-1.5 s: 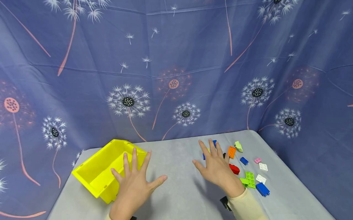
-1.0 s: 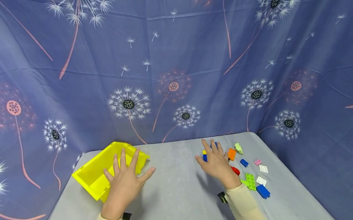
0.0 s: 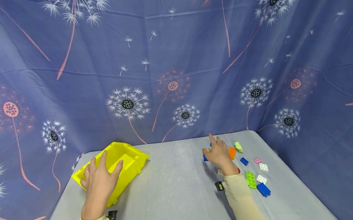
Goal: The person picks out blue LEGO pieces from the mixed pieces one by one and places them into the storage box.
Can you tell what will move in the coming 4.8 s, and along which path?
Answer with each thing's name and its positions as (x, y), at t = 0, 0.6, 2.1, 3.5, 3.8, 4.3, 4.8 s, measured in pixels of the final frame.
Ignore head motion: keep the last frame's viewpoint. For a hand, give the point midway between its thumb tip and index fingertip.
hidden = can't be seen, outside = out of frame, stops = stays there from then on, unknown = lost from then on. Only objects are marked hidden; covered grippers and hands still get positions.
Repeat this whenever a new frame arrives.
small dark blue LEGO brick: (205, 158) (205, 158) (202, 159) (200, 156) (198, 155) (195, 153) (189, 149)
left hand: (115, 157) (90, 166) (79, 178) stops
right hand: (211, 142) (207, 149) (207, 163) (203, 157) (200, 155) (196, 154) (189, 150)

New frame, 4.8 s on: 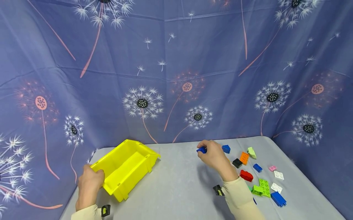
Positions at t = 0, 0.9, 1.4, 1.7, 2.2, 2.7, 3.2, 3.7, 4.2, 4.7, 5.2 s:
small dark blue LEGO brick: (202, 150) (180, 147) (170, 147) (163, 146) (149, 148) (139, 153) (130, 156) (125, 160) (123, 162) (123, 174) (123, 174)
right hand: (201, 151) (180, 149) (170, 148) (162, 148) (149, 150) (139, 154) (130, 158) (125, 163) (123, 166) (124, 165) (126, 161)

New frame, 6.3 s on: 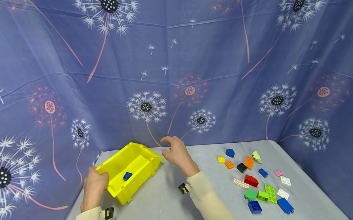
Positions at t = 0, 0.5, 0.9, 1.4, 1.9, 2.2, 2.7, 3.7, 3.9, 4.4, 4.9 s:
right hand: (165, 147) (187, 144) (208, 140) (224, 140) (229, 143) (229, 145) (228, 149) (230, 154) stops

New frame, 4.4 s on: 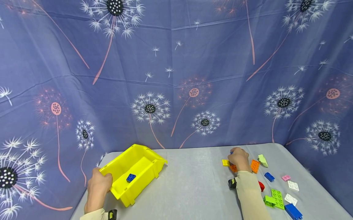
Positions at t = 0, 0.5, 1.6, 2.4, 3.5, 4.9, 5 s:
chunky blue LEGO block: (232, 153) (233, 152) (233, 151) (232, 148) (226, 142) (211, 143) (210, 144)
right hand: (236, 156) (236, 156) (236, 154) (235, 150) (228, 142) (213, 143) (211, 143)

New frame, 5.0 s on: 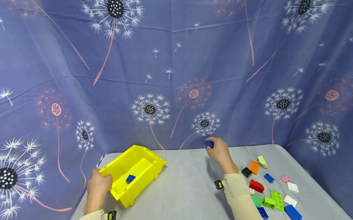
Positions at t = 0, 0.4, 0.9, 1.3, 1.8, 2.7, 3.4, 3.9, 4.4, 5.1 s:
chunky blue LEGO block: (209, 144) (202, 143) (189, 143) (178, 144) (160, 150) (137, 161) (129, 168) (120, 184) stops
right hand: (211, 144) (203, 143) (190, 143) (178, 145) (160, 151) (136, 162) (129, 170) (129, 172) (131, 170) (142, 163)

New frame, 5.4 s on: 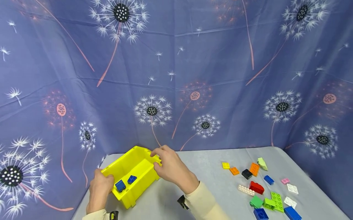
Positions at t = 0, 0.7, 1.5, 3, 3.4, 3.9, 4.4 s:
small blue rectangular LEGO brick: (269, 180) (269, 180) (269, 180) (269, 180) (265, 172) (265, 173) (267, 174)
right hand: (155, 161) (199, 167) (255, 163) (271, 175) (270, 176) (270, 180) (272, 181)

